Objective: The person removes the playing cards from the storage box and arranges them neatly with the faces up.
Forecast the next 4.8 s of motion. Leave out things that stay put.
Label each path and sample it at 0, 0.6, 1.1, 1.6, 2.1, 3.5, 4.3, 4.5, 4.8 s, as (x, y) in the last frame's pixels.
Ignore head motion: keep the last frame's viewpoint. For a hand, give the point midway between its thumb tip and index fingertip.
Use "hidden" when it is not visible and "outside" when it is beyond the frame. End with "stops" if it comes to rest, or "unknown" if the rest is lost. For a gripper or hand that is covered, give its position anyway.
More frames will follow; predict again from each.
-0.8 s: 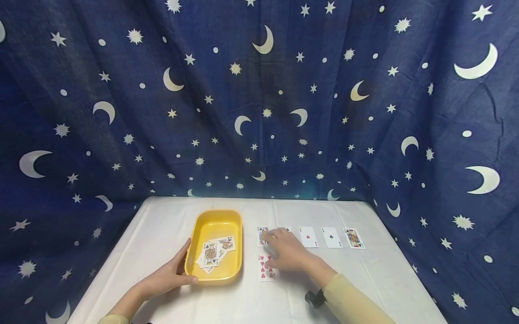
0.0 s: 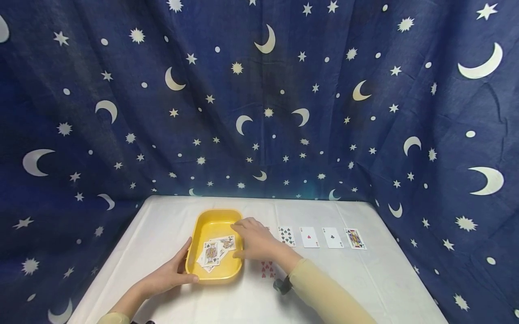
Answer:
jack of spades card: (211, 254) (211, 254) (211, 254) (211, 254) (211, 254) (212, 251) (252, 238) (268, 238) (281, 242)
right hand: (233, 241) (219, 248) (215, 257) (214, 257) (214, 259) (215, 256) (254, 240) (270, 240) (285, 245)

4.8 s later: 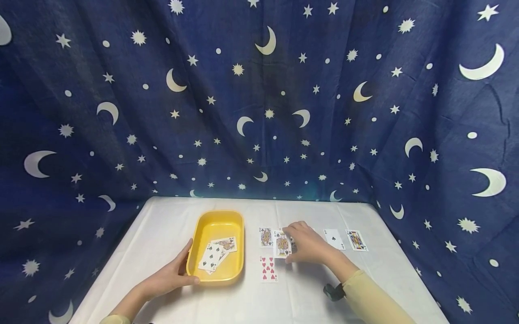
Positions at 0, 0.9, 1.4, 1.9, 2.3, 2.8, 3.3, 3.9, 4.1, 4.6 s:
jack of spades card: (282, 244) (295, 266) stops
right hand: (286, 246) (298, 269) (297, 272) (297, 272) (297, 271) (295, 266) (272, 248) (246, 242) (240, 242) (223, 248)

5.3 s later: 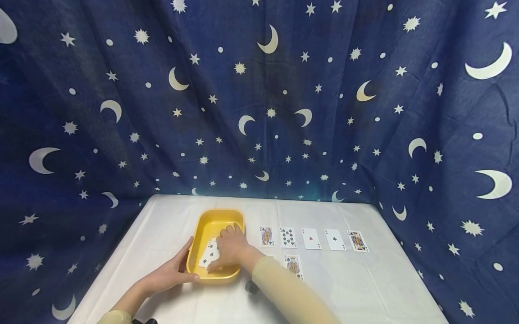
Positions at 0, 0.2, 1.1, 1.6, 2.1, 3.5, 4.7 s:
five of spades card: (212, 255) (212, 255) (210, 255) (225, 239) (264, 237) (320, 269) (320, 269)
right hand: (214, 258) (214, 258) (214, 259) (227, 243) (268, 237) (325, 271) (320, 263)

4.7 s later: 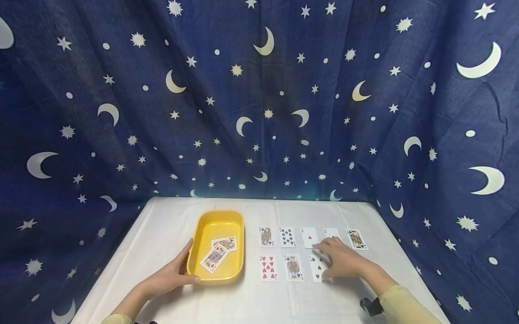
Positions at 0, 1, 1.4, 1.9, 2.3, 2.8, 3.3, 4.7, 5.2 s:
king of diamonds card: (215, 257) (215, 257) (214, 259) (212, 258) (212, 259) (213, 259) (214, 261) (213, 265) (224, 249)
right hand: (320, 262) (230, 252) (221, 265) (217, 265) (217, 263) (218, 265) (218, 267) (217, 269) (226, 251)

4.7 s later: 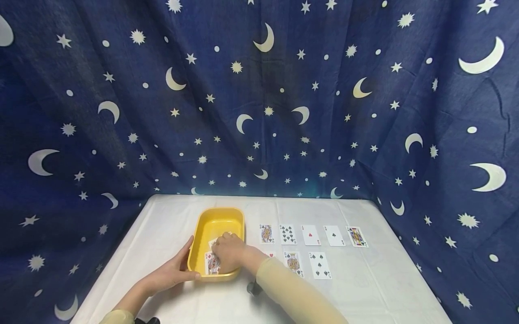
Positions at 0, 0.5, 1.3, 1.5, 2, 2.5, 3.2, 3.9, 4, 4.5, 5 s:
king of diamonds card: (213, 262) (224, 247) (291, 236) (309, 240) (337, 257) (346, 264) stops
right hand: (218, 266) (226, 248) (296, 238) (313, 242) (343, 259) (351, 267) (352, 269) (352, 269) (351, 268) (327, 245) (277, 232)

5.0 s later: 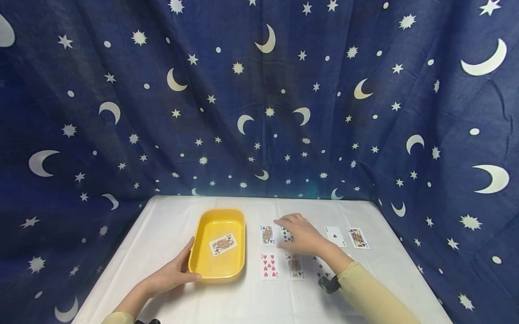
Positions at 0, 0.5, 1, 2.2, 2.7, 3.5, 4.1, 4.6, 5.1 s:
queen of clubs card: (223, 244) (223, 244) (219, 246) (218, 245) (216, 248) (216, 248) (216, 249) (215, 252) (215, 254)
right hand: (278, 234) (239, 238) (219, 258) (217, 263) (218, 263) (221, 253) (222, 253) (221, 257) (222, 259)

